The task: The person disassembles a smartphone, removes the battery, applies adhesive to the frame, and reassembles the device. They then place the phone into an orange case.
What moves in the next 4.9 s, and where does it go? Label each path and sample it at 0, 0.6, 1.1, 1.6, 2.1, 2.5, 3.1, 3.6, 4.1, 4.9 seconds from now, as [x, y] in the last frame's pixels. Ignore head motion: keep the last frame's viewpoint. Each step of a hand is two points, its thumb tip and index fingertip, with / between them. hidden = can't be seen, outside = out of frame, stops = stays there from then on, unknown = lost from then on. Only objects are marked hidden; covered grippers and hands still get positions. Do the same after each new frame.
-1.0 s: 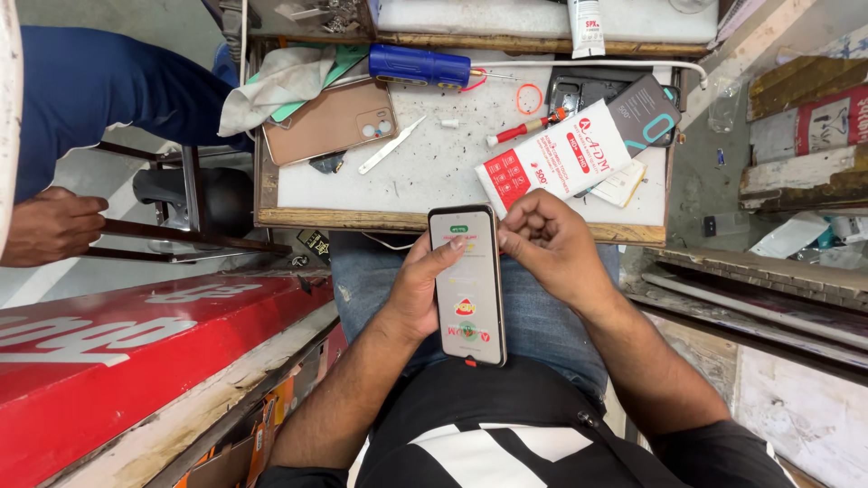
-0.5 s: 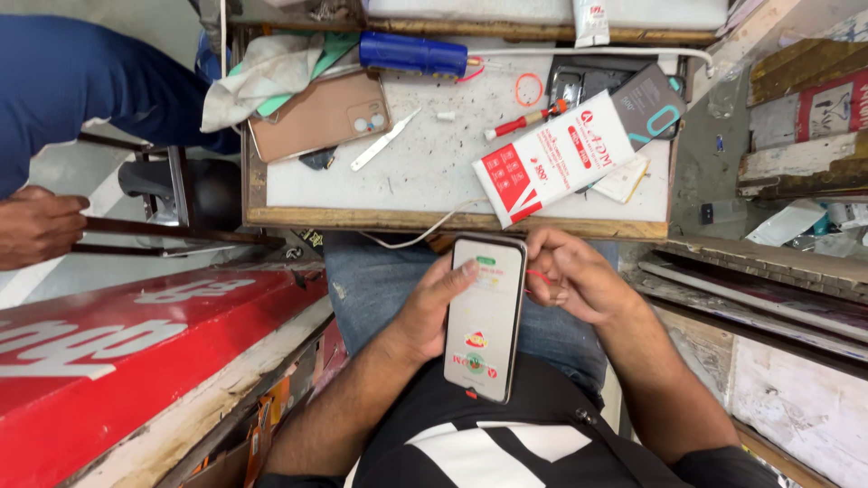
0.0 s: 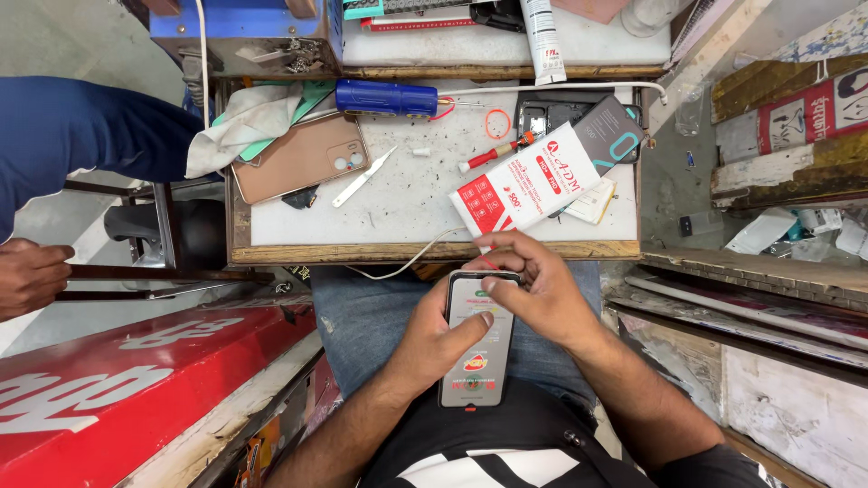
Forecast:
orange smartphone: [477, 339] [446, 271] [340, 166] [475, 266] [488, 270] [458, 261] [454, 259] [472, 215] [504, 278] [389, 295]
pinkish-red rubber band: [498, 275] [465, 246] [430, 226] [484, 267] [481, 258] [479, 251] [472, 248] [490, 214] [515, 287] [388, 314]
left hand: [487, 319]/[492, 277] [443, 245]/[441, 213] [296, 153]/[287, 125] [475, 278]/[471, 257] [461, 288]/[477, 252] [462, 285]/[479, 251] [480, 280]/[483, 266] [412, 248]/[388, 202] [466, 308]/[477, 280] [345, 281]/[327, 231]
right hand: [493, 286]/[481, 245] [510, 332]/[504, 299] [592, 271]/[572, 301] [551, 215]/[477, 214] [516, 266]/[495, 246] [514, 291]/[509, 233] [528, 279]/[532, 240] [498, 262]/[505, 197] [603, 206]/[558, 210] [454, 313]/[443, 285]

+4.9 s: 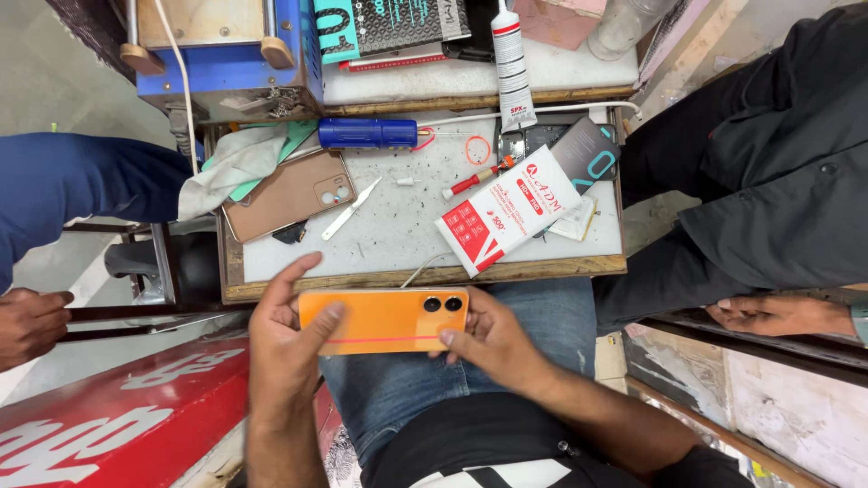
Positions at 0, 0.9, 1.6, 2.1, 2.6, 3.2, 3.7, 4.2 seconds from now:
orange smartphone: [384, 320] [344, 295] [424, 324] [428, 316] [431, 289] [293, 230] [484, 297] [484, 310]
pinkish-red rubber band: [384, 339] [329, 309] [404, 316] [400, 305] [406, 290] [283, 263] [479, 306] [466, 301]
orange-red rubber band: [477, 149] hidden [457, 289] [555, 273] [452, 286] [475, 278] [497, 279] [498, 302]
left hand: [339, 309]/[320, 260] [328, 289]/[330, 262] [421, 320]/[441, 279] [428, 323]/[437, 282] [446, 295]/[438, 271] [279, 249]/[277, 199] [459, 307]/[467, 285] [486, 324]/[473, 295]
right hand: [449, 334]/[437, 306] [480, 156]/[488, 148] [470, 289]/[469, 286] [668, 244]/[656, 223] [456, 335]/[428, 256] [590, 259]/[573, 274] [538, 269]/[488, 259] [530, 256]/[522, 257]

